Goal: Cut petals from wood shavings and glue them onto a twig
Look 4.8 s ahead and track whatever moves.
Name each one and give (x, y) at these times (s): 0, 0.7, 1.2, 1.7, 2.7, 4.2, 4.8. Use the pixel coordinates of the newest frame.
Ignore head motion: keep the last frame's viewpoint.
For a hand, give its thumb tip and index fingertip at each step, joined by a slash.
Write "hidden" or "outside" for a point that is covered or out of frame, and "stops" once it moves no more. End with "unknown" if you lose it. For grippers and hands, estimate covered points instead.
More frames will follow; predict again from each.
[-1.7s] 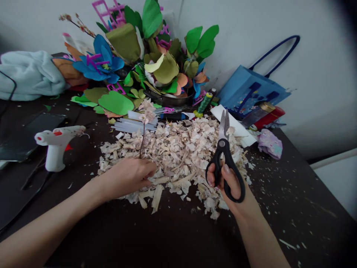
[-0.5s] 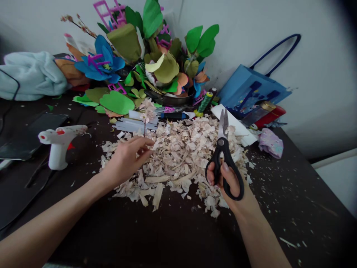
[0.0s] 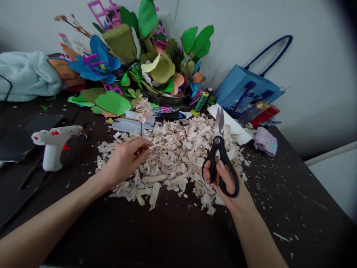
black-handled scissors: (219, 147) (221, 146) (222, 146) (220, 146) (203, 156) (194, 159) (201, 157)
small pale wood shaving petal: hidden hidden hidden (166, 153) (179, 182) (177, 188) (178, 187)
left hand: (150, 150)/(153, 148) (166, 156)/(164, 159) (162, 160)/(170, 160) (164, 151)/(162, 153) (180, 184)/(177, 179) (181, 189)/(174, 190) (179, 184)/(173, 188)
right hand: (216, 161)/(206, 167) (219, 159)/(209, 167) (220, 160)/(209, 166) (218, 161)/(207, 168) (184, 184)/(188, 176) (180, 188)/(184, 180) (185, 181)/(187, 177)

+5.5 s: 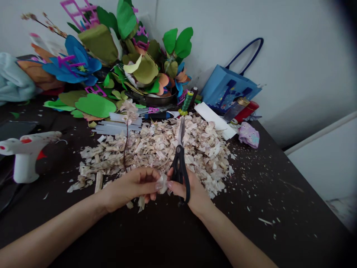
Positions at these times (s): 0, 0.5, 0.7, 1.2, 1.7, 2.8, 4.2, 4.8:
black-handled scissors: (180, 156) (176, 159) (164, 171) (152, 182) (153, 178) (154, 178) (157, 176) (159, 174)
small pale wood shaving petal: (162, 184) (151, 160) (142, 149) (133, 142) (134, 143) stops
left hand: (167, 185)/(161, 188) (153, 163)/(148, 165) (144, 153)/(140, 155) (136, 146)/(131, 148) (139, 149)/(133, 150) stops
right hand: (165, 184)/(171, 177) (172, 181)/(170, 181) (165, 196)/(158, 191) (148, 209)/(152, 206) (151, 202)/(153, 205) (150, 198)/(156, 204) (153, 197)/(159, 200) (161, 193)/(157, 197)

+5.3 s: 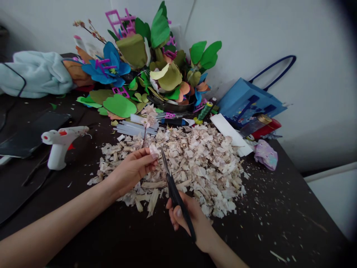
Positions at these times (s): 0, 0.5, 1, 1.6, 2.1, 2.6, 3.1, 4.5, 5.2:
right hand: (173, 207)/(170, 212) (172, 208)/(173, 213) (171, 208)/(174, 213) (170, 208)/(173, 214) (168, 211)/(174, 214) (170, 208)/(172, 212) (174, 209)/(170, 211) (171, 206)/(171, 211) (177, 200)/(176, 207)

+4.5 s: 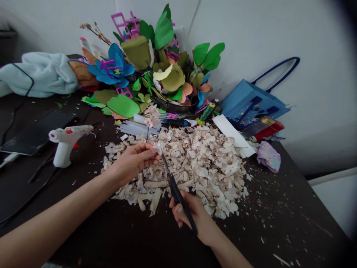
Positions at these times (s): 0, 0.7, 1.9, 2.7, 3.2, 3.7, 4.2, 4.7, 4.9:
black-handled scissors: (173, 185) (178, 182) (175, 187) (178, 183) stops
left hand: (158, 150)/(154, 151) (159, 150)/(153, 151) (163, 153)/(158, 154) (163, 154)/(159, 155) (164, 155)/(160, 157) (161, 151)/(157, 156) (161, 151)/(156, 155) (159, 149)/(155, 154) (160, 149)/(155, 152)
right hand: (174, 205)/(173, 210) (180, 199)/(179, 207) (177, 207)/(177, 212) (182, 200)/(177, 208) (182, 199)/(179, 206) (181, 200)/(178, 207) (181, 199)/(177, 204) stops

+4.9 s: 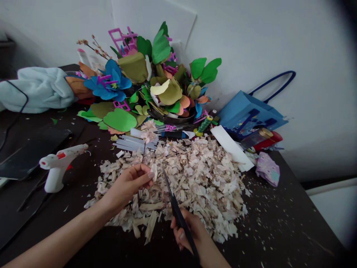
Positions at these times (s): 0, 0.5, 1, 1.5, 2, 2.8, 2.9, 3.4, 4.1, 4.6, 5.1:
black-handled scissors: (175, 205) (173, 207) (189, 193) (195, 192) (191, 192) (194, 192) stops
small pale wood shaving petal: (155, 172) (154, 171) (166, 192) (173, 205) (171, 210) stops
left hand: (156, 173)/(151, 175) (154, 173)/(151, 174) (168, 193)/(163, 196) (176, 218)/(174, 210) (175, 209)/(170, 210) (174, 217)/(170, 212) (174, 216)/(169, 214) (174, 214)/(169, 215) (174, 213)/(168, 213) (173, 212)/(168, 211) (174, 219)/(169, 211)
right hand: (178, 232)/(175, 231) (175, 235)/(174, 233) (171, 219)/(177, 211) (175, 214)/(179, 208) (174, 221)/(177, 212) (176, 219)/(178, 210) stops

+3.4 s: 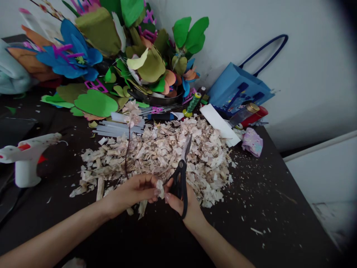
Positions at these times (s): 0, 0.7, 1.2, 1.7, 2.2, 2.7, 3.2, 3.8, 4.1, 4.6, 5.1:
black-handled scissors: (182, 169) (183, 169) (182, 170) (183, 169) (183, 170) (182, 170) (159, 188) (160, 188) (162, 187) (166, 183) (179, 172)
small pale wood shaving petal: (160, 189) (160, 189) (159, 190) (160, 189) (160, 189) (154, 177) (139, 157) (138, 159) (137, 156) (139, 161) (159, 195)
left hand: (162, 191)/(158, 192) (162, 190)/(157, 191) (161, 189)/(157, 189) (162, 195)/(158, 189) (163, 189)/(158, 190) (156, 175)/(151, 179) (139, 154)/(135, 158) (138, 156)/(136, 161) (136, 153)/(132, 156) (140, 159)/(137, 162) (162, 191)/(160, 194)
right hand: (165, 195)/(168, 188) (165, 195)/(168, 188) (164, 196)/(169, 188) (165, 195)/(169, 188) (165, 195)/(170, 188) (169, 194)/(169, 193) (159, 209)/(158, 211) (159, 209)/(164, 210) (160, 208)/(165, 209) (163, 203)/(167, 205) (163, 198)/(166, 189)

